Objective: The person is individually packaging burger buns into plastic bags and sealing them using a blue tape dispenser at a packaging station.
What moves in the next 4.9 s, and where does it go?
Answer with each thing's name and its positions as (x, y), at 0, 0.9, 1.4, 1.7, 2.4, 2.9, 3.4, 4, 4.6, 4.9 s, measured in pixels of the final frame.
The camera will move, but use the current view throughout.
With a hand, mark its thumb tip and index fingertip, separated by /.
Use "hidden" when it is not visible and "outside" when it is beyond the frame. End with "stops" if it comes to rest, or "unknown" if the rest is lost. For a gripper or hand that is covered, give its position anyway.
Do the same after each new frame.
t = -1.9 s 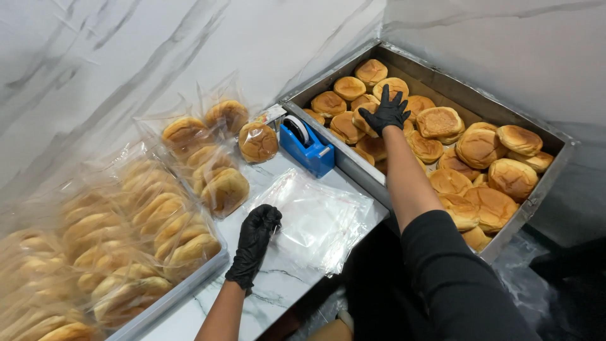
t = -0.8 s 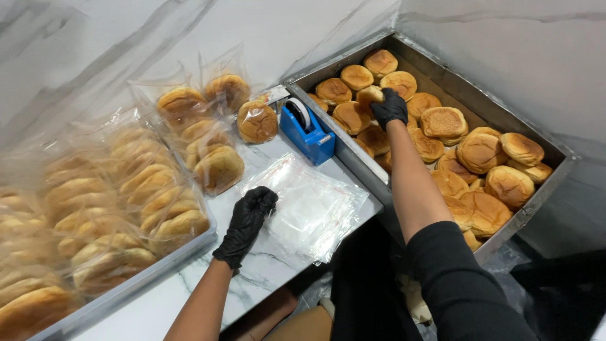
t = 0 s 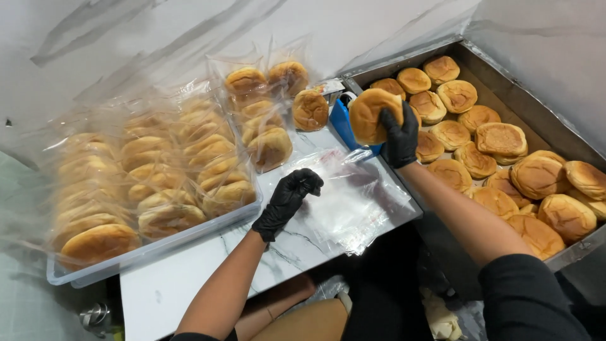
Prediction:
burger bun: (375, 116) (330, 147) (330, 156) (336, 163) (341, 174) (329, 176) (323, 176) (333, 195) (337, 194) (329, 216)
clear plastic bag: (348, 194) (349, 208) (347, 203) (344, 201) (343, 199) (335, 195) (329, 194) (334, 203) (338, 205) (329, 217)
left hand: (314, 178)/(318, 175) (321, 184)/(327, 184) (321, 184)/(322, 185) (317, 179)/(316, 179) (317, 179)/(316, 187) (309, 173)/(306, 182) (301, 167)/(297, 175) (303, 168)/(305, 170) (298, 163)/(304, 173) (311, 169)/(309, 169)
right hand: (380, 109)/(389, 99) (341, 148)/(339, 120) (342, 145)/(336, 123) (336, 146)/(326, 130) (333, 154)/(318, 147) (336, 148)/(320, 136) (330, 173)/(322, 157) (333, 173)/(329, 168) (336, 168)/(332, 167) (323, 193)/(319, 189)

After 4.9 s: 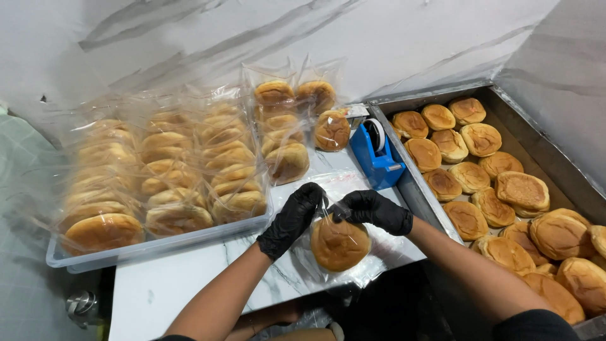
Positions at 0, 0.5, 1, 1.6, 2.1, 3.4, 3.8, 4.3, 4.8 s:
burger bun: (340, 242) (345, 202) (343, 208) (338, 199) (337, 209) (331, 210) (333, 209) (334, 210) (338, 212)
clear plastic bag: (339, 242) (346, 204) (345, 205) (342, 196) (342, 203) (336, 204) (337, 204) stops
left hand: (326, 190)/(325, 190) (335, 204)/(332, 191) (334, 201)/(329, 192) (329, 193)/(320, 182) (330, 196)/(322, 185) (324, 192)/(315, 181) (328, 196)/(317, 181) (328, 196)/(319, 182) (332, 200)/(323, 182)
right hand: (337, 218)/(333, 213) (354, 177)/(351, 171) (358, 174)/(355, 166) (349, 182)/(353, 177) (348, 182)/(355, 190) (341, 188)/(342, 192) (350, 186)/(351, 180) (344, 193)/(343, 180) (340, 190)/(343, 186)

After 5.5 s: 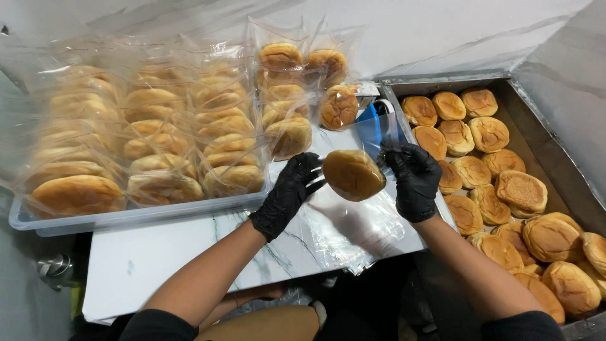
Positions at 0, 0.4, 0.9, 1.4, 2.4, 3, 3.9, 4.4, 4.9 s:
burger bun: (353, 175) (331, 173) (327, 174) (324, 178) (344, 172) (340, 167) (332, 180) stops
clear plastic bag: (360, 159) (349, 163) (344, 168) (343, 168) (359, 169) (358, 169) (351, 179) stops
left hand: (311, 159)/(314, 153) (326, 173)/(325, 161) (321, 167)/(321, 158) (327, 179)/(324, 166) (339, 199)/(335, 165) (329, 168)/(331, 159) (308, 163)/(324, 164) (316, 160)/(323, 159) (338, 174)/(334, 163)
right hand: (386, 152)/(394, 144) (381, 146)/(385, 142) (352, 170)/(356, 156) (397, 133)/(376, 138) (361, 170)/(371, 175) (371, 173)/(362, 164) (381, 207)/(356, 162) (369, 189)/(352, 168) (354, 188)/(350, 172)

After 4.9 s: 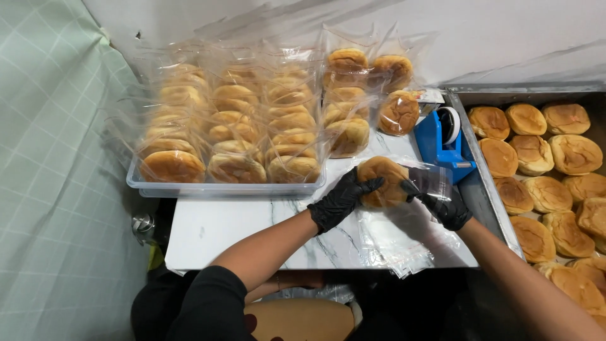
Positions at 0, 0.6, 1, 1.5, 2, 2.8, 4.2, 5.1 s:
burger bun: (383, 183) (378, 171) (372, 166) (371, 166) (373, 164) (395, 176) (399, 185) (407, 184)
clear plastic bag: (402, 183) (400, 169) (392, 160) (390, 158) (393, 154) (416, 163) (406, 170) (413, 171)
left hand: (395, 174)/(392, 164) (372, 157)/(372, 153) (359, 153)/(363, 150) (363, 157)/(363, 151) (364, 158)/(365, 149) (383, 168)/(383, 159) (388, 179)/(388, 157) (387, 179)/(391, 171)
right hand: (408, 194)/(405, 177) (447, 157)/(446, 137) (425, 186)/(420, 165) (427, 170)/(425, 172) (415, 184)/(406, 158) (407, 183)/(415, 160) (429, 157)/(408, 157) (437, 155)/(417, 158)

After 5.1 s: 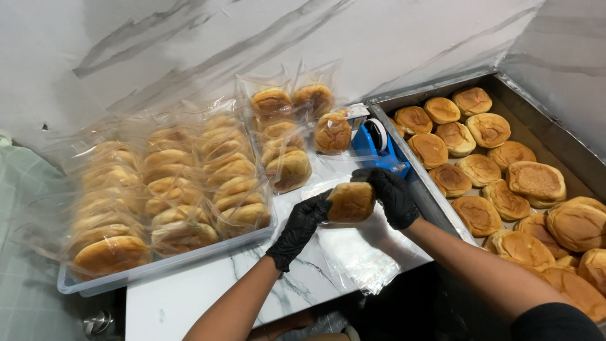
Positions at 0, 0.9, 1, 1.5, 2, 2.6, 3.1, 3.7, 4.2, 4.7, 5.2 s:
burger bun: (349, 203) (337, 212) (337, 212) (362, 156) (327, 140) (324, 137) (329, 148) stops
clear plastic bag: (350, 189) (337, 195) (335, 191) (360, 143) (326, 130) (323, 130) (328, 141) stops
clear plastic bag: hidden hidden hidden hidden hidden hidden (349, 234) (349, 234) (343, 222) (345, 223) (344, 228)
left hand: (333, 201)/(335, 192) (323, 190)/(335, 184) (320, 190)/(335, 184) (335, 215)/(326, 186) (340, 227)/(340, 203) (339, 229)/(339, 207) (346, 240)/(338, 205) (338, 215)/(340, 205) (321, 196)/(321, 196) (320, 192)/(293, 166) (330, 200)/(320, 186)
right hand: (366, 169)/(351, 176) (350, 181)/(341, 176) (359, 188)/(348, 181) (398, 139)/(383, 138) (340, 117)/(344, 107) (314, 159)/(317, 159) (346, 190)/(333, 177) (344, 209)/(335, 186) (366, 175)/(355, 164) (353, 187)/(352, 185) (352, 189)/(349, 184)

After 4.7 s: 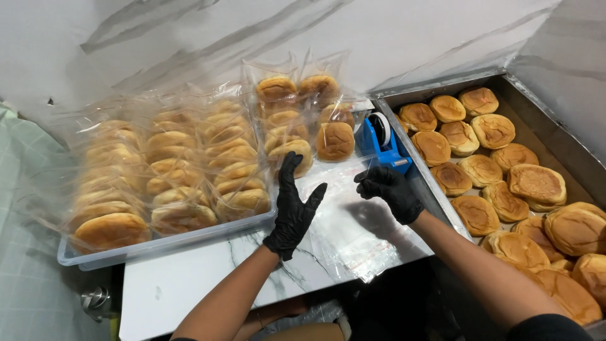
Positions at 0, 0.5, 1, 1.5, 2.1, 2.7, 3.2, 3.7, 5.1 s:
left hand: (324, 184)/(299, 157) (334, 193)/(325, 179) (333, 198)/(328, 187) (324, 188)/(328, 187) (325, 187)/(327, 191) (315, 176)/(325, 190) (322, 184)/(328, 197) (316, 186)/(322, 194) (320, 184)/(326, 190)
right hand: (358, 181)/(357, 180) (357, 184)/(354, 178) (358, 180)/(355, 180) (361, 181)/(363, 175) (367, 172)/(366, 172) (368, 180)/(366, 185) (375, 173)/(368, 176) (371, 172)/(365, 176) (374, 166)/(367, 177)

